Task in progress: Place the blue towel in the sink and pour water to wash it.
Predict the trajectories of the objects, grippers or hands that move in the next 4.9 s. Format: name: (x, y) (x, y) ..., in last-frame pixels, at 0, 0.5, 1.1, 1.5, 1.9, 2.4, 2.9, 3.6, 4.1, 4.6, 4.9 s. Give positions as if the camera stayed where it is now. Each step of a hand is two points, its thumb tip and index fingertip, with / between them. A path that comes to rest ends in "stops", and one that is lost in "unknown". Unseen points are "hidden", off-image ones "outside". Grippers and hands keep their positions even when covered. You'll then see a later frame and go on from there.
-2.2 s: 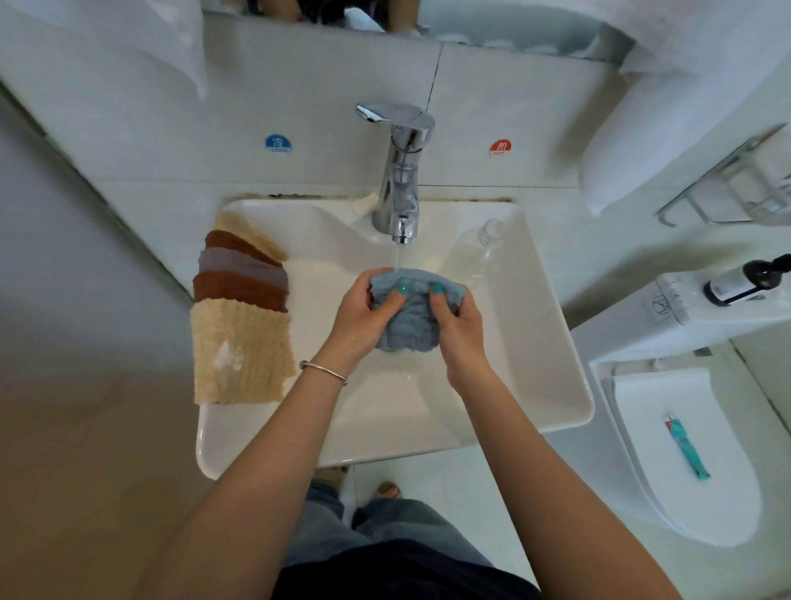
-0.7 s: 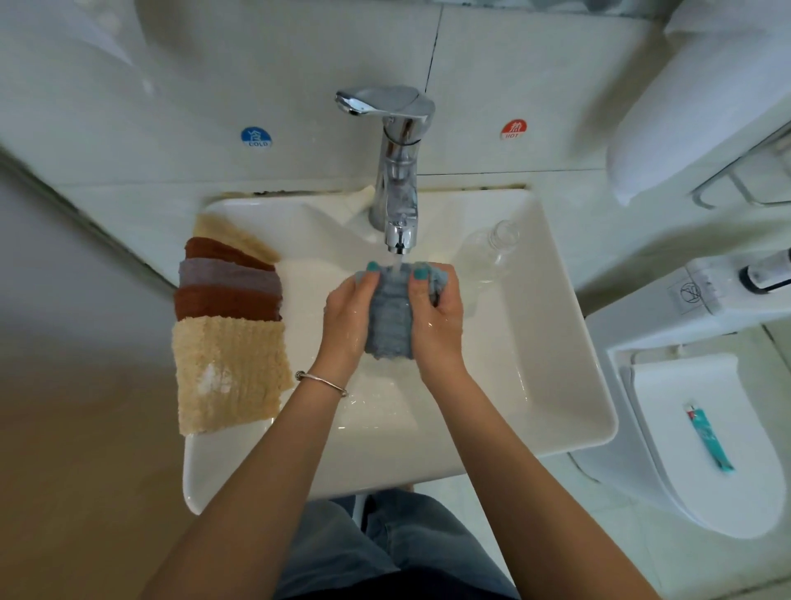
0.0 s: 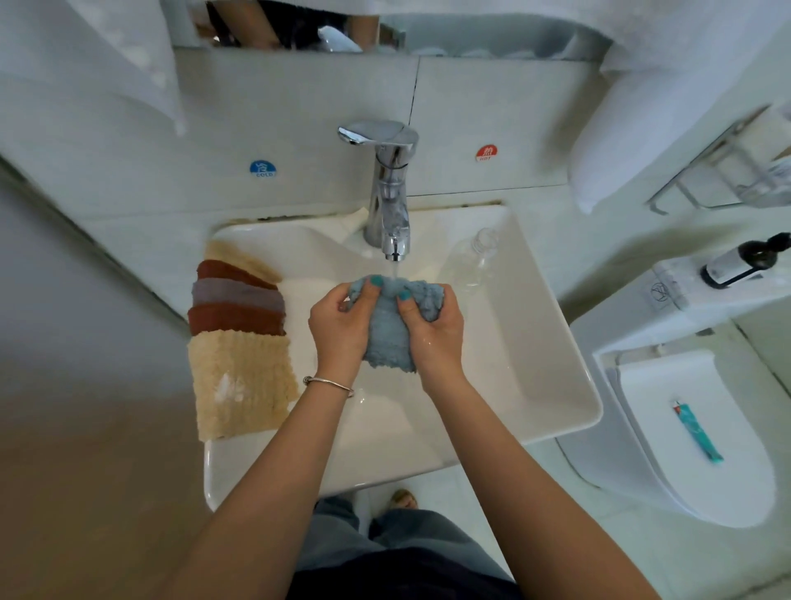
blue towel: (391, 322) (362, 315) (365, 319) (386, 291) (391, 280) (395, 318) (364, 299) (347, 328) (341, 304) (341, 306) hidden
left hand: (372, 281)/(373, 295) (352, 290)/(347, 286) (347, 286)/(346, 285) (379, 268)/(377, 278) (373, 259)/(385, 290) (390, 294)/(381, 291) (356, 272)/(346, 265) (323, 294)/(341, 292) (331, 293)/(328, 290) (329, 281)/(331, 306) (327, 283)/(335, 310)
right hand: (401, 293)/(413, 295) (369, 284)/(374, 282) (382, 295)/(384, 291) (390, 278)/(390, 289) (396, 265)/(393, 297) (397, 293)/(403, 291) (354, 180)/(365, 134) (348, 297)/(373, 271) (344, 295)/(348, 284) (344, 283)/(348, 302) (344, 286)/(349, 314)

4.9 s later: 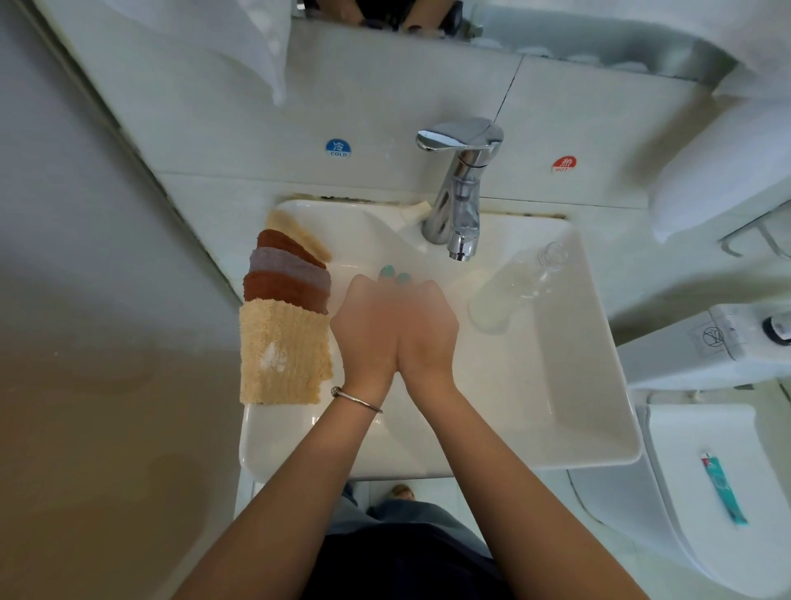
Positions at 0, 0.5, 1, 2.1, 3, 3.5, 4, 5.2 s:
blue towel: hidden hidden hidden (537, 276) (649, 67) outside (665, 34) (694, 143)
left hand: (389, 272)/(393, 300) (395, 269)/(402, 302) (405, 267)/(411, 299) (508, 244)/(508, 225) outside outside outside (489, 17)/outside
right hand: (404, 277)/(404, 306) (414, 278)/(406, 312) (425, 280)/(413, 310) (543, 262)/(566, 256) outside outside outside outside

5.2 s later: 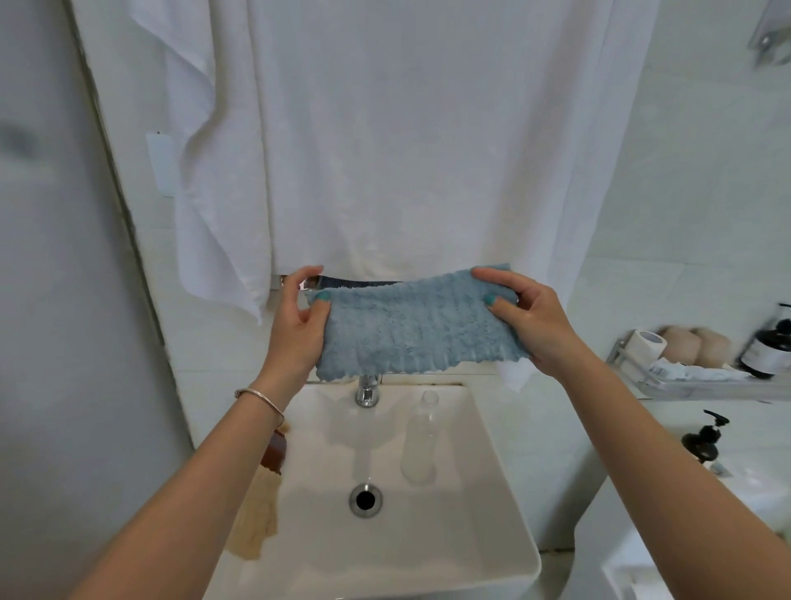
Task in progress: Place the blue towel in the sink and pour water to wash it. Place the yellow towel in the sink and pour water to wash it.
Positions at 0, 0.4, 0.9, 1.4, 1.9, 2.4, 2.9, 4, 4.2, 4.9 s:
blue towel: (414, 325) (430, 359) (496, 465) (500, 444) (499, 424) (502, 433) (496, 432) (467, 424) stops
yellow towel with white stain: (256, 513) (256, 513) (256, 513) (256, 513) (256, 513) (256, 513) (256, 513) (256, 513) (256, 513) (239, 508)
left hand: (324, 294)/(327, 270) (355, 338)/(366, 328) (441, 463)/(439, 422) (472, 455)/(461, 420) (463, 436)/(458, 398) (472, 438)/(463, 399) (475, 440)/(457, 405) (255, 488)/(257, 459) (225, 470)/(216, 447) (210, 484)/(208, 469)
right hand: (489, 299)/(475, 275) (497, 333)/(487, 313) (563, 461)/(550, 427) (540, 426)/(525, 404) (540, 407)/(521, 395) (544, 431)/(525, 413) (542, 427)/(522, 410) (315, 496)/(309, 472) (265, 480)/(264, 456) (276, 484)/(277, 480)

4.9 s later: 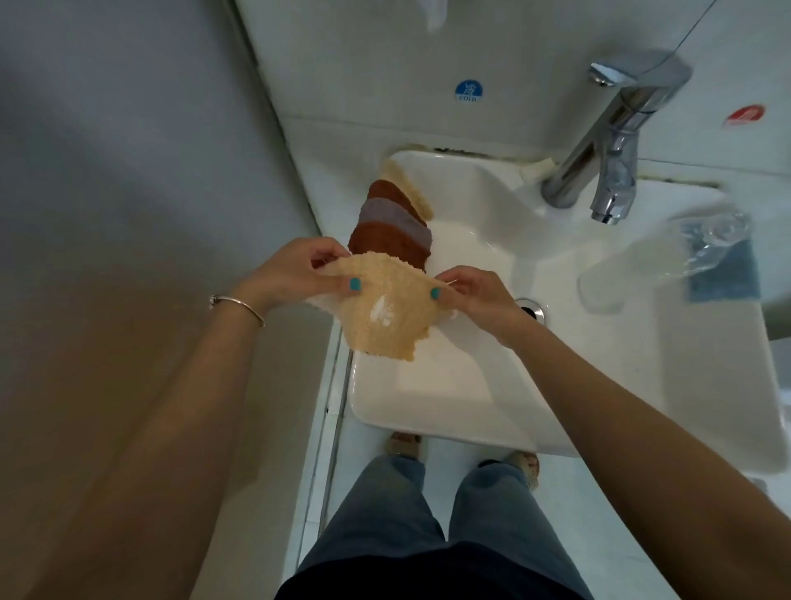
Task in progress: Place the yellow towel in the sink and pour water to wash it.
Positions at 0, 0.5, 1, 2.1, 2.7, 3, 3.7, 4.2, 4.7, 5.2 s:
yellow towel with white stain: (384, 304) (496, 355) (511, 330) (532, 330) stops
clear plastic bottle: (655, 264) (655, 264) (655, 264) (676, 267) (695, 331) (694, 338) (691, 350) (689, 360) (691, 362) (672, 347)
left hand: (358, 286)/(354, 269) (490, 299)/(485, 294) (501, 344)/(500, 281) (525, 351)/(522, 282) stops
right hand: (431, 293)/(432, 287) (592, 331)/(596, 326) (553, 368)/(581, 324) (616, 299)/(678, 266) (672, 393)/(716, 321) (672, 402)/(716, 327) (687, 410)/(718, 335) (687, 418)/(715, 342) (698, 425)/(720, 348) (678, 408)/(697, 330)

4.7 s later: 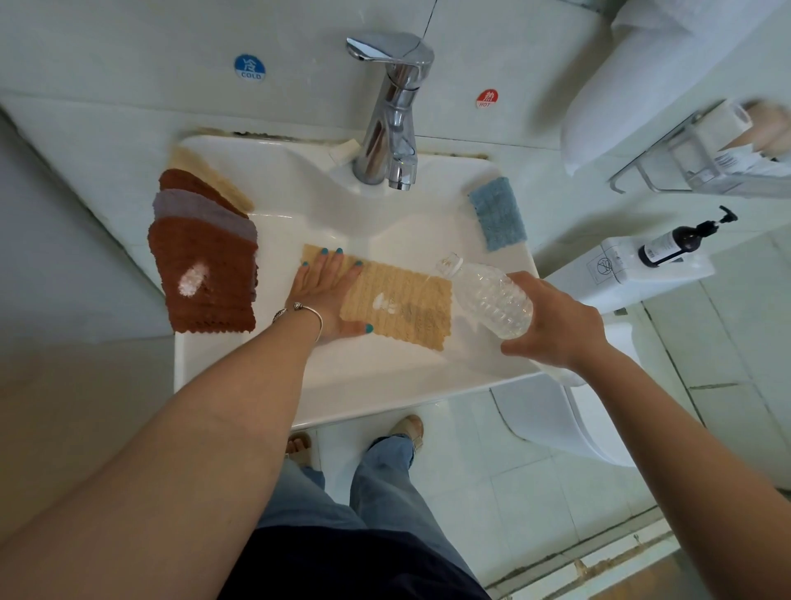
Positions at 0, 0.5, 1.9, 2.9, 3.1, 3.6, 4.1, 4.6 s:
clear plastic bottle: (487, 296) (472, 286) (460, 219) (453, 226) stops
chrome faucet handle: (389, 49) (389, 49) (389, 49) (389, 49) (389, 49) (373, 56) (377, 45) (378, 43)
right hand: (502, 344)/(504, 281) (487, 335)/(487, 270) (418, 245)/(452, 227) (409, 281)/(439, 244) (411, 235)/(446, 193) (331, 95)/(335, 63) (329, 65)/(351, 46) (333, 58)/(352, 40)

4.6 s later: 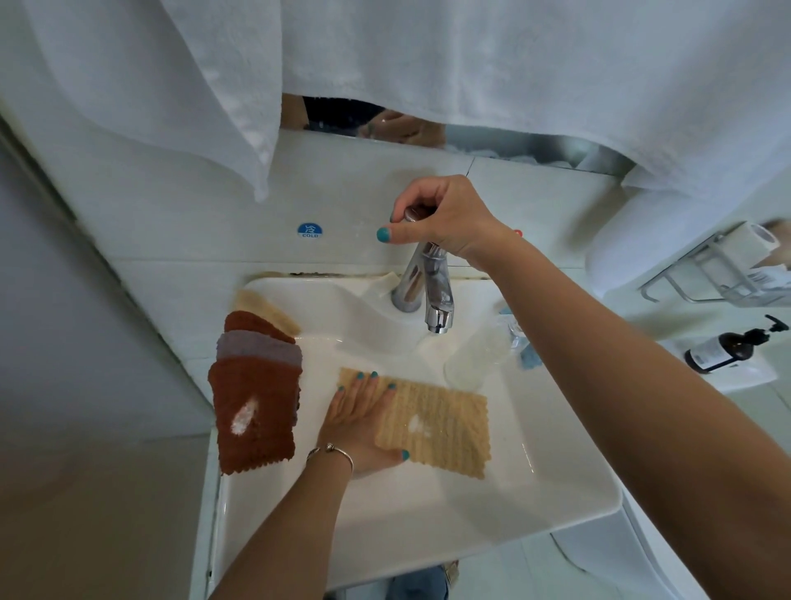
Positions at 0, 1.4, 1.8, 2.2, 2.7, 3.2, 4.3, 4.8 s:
yellow towel with white stain: (418, 423) (398, 433) (396, 434) (394, 444) (448, 442) (414, 452) (368, 444) (435, 440)
left hand: (405, 451)/(392, 378) (403, 474)/(359, 402) (397, 483)/(354, 405) (389, 495)/(349, 412) (424, 455)/(393, 396) (386, 476)/(347, 412) (349, 481)/(334, 406) (430, 469)/(412, 397)
right hand: (381, 237)/(398, 224) (440, 414)/(453, 370) (425, 451)/(431, 390) (421, 466)/(429, 398) (477, 466)/(491, 404) (452, 471)/(462, 405) (388, 472)/(395, 401) (472, 465)/(480, 405)

